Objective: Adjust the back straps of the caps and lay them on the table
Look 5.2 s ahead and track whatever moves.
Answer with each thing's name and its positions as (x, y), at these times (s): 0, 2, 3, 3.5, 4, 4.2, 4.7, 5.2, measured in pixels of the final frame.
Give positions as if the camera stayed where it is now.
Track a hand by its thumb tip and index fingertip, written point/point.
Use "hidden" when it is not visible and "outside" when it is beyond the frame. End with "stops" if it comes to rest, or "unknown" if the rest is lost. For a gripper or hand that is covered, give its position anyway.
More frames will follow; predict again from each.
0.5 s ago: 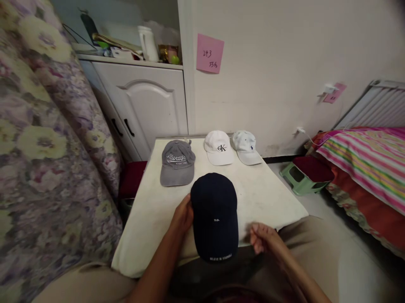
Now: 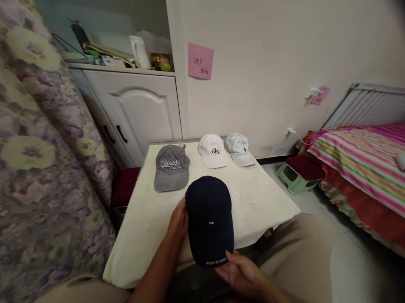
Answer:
navy baseball cap: (209, 219) (266, 185) (272, 183) stops
gray "Always" baseball cap: (172, 167) (172, 167) (172, 167) (172, 167) (173, 163) (172, 157) (168, 159) (227, 207)
left hand: (193, 198)/(193, 191) (201, 200)/(202, 198) (169, 200)/(168, 194) (166, 193)/(166, 190) (165, 181)/(163, 180) (164, 172)/(159, 168) (166, 178)/(159, 176) (227, 246)/(225, 244)
right hand: (226, 254)/(221, 246) (289, 203)/(291, 200) (272, 222)/(273, 227) (227, 209)/(228, 213) (229, 208)/(229, 213) (229, 209)/(229, 212) (228, 208)/(228, 213) (242, 198)/(235, 196)

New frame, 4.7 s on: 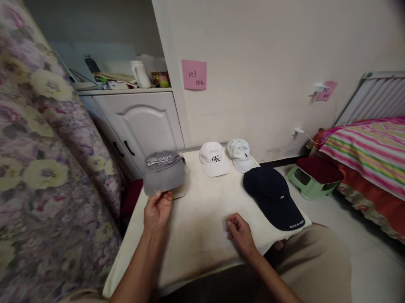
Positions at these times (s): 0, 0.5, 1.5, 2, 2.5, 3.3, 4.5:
gray "Always" baseball cap: (165, 172) (226, 219) (209, 218) (200, 241) (186, 227) (208, 258) (202, 263)
left hand: (163, 192)/(156, 190) (225, 263)/(223, 261) (178, 190)/(179, 190) (170, 206)/(177, 208) (157, 202)/(159, 202) (204, 229)/(205, 233) (208, 228)/(210, 235)
right hand: (227, 220)/(228, 225) (242, 209)/(235, 207) (248, 195)/(236, 198) (236, 218)/(229, 203) (222, 188)/(227, 178) (240, 219)/(236, 215) (209, 224)/(214, 226)

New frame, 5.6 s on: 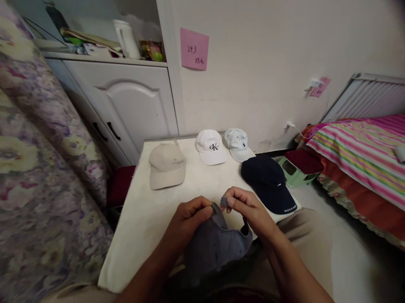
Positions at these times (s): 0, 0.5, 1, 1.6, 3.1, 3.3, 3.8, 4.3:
left hand: (215, 209)/(213, 219) (216, 212)/(222, 221) (216, 212)/(218, 223) (216, 212)/(214, 223) (218, 216)/(213, 226) (217, 215)/(214, 225) (218, 219)/(210, 229) (218, 218)/(210, 227)
right hand: (226, 199)/(225, 207) (220, 204)/(222, 212) (220, 209)/(223, 216) (222, 212)/(221, 211) (219, 214)/(221, 218) (221, 210)/(221, 217) (222, 219)/(226, 222) (221, 223)/(224, 223)

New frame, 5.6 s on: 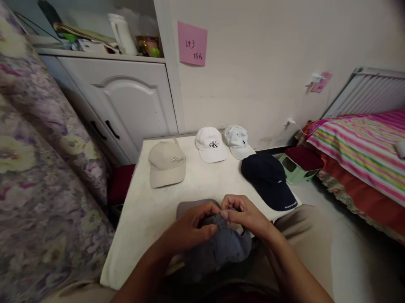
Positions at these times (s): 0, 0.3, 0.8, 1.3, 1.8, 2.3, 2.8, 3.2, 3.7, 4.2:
gray "Always" baseball cap: (218, 246) (218, 246) (206, 246) (201, 243) (207, 241) (198, 246) stops
left hand: (219, 228)/(222, 224) (218, 228)/(221, 223) (210, 216)/(210, 220) (202, 203)/(204, 211) (200, 216)/(205, 206) (195, 218)/(195, 214) stops
right hand: (219, 215)/(224, 217) (221, 214)/(225, 216) (216, 210)/(218, 216) (209, 209)/(213, 216) (208, 207)/(211, 212) (198, 210)/(201, 217) (198, 213)/(198, 217) (194, 211)/(198, 218) (194, 214)/(195, 207) (197, 208)/(198, 208)

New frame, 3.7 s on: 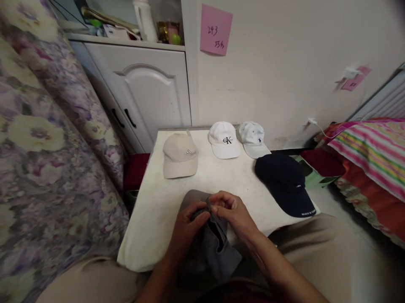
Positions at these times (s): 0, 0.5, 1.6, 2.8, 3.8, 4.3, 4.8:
right hand: (210, 208)/(210, 202) (213, 203)/(213, 203) (216, 208)/(218, 206) (215, 210)/(219, 205) (220, 211)/(222, 207) (223, 207)/(222, 207) (218, 212)/(221, 212)

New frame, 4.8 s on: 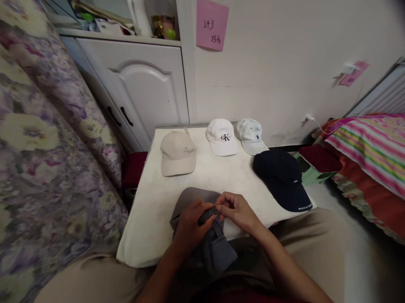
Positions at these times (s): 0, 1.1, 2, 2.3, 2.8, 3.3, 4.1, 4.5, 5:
gray "Always" baseball cap: (209, 236) (209, 238) (211, 241) (217, 239) (235, 236) (232, 229) (233, 230) (231, 231) (229, 232)
left hand: (211, 215)/(214, 208) (213, 217)/(215, 210) (210, 209)/(214, 214) (227, 213)/(224, 216) (239, 206)/(236, 207) (232, 199)/(232, 204) (237, 209)/(236, 206) (236, 207)/(237, 197) (233, 208)/(235, 201)
right hand: (215, 208)/(217, 208) (214, 206)/(215, 206) (215, 215)/(218, 217) (234, 212)/(231, 212) (244, 206)/(242, 206) (243, 198)/(244, 199) (241, 202)/(242, 204) (241, 199)/(243, 203) (239, 198)/(241, 202)

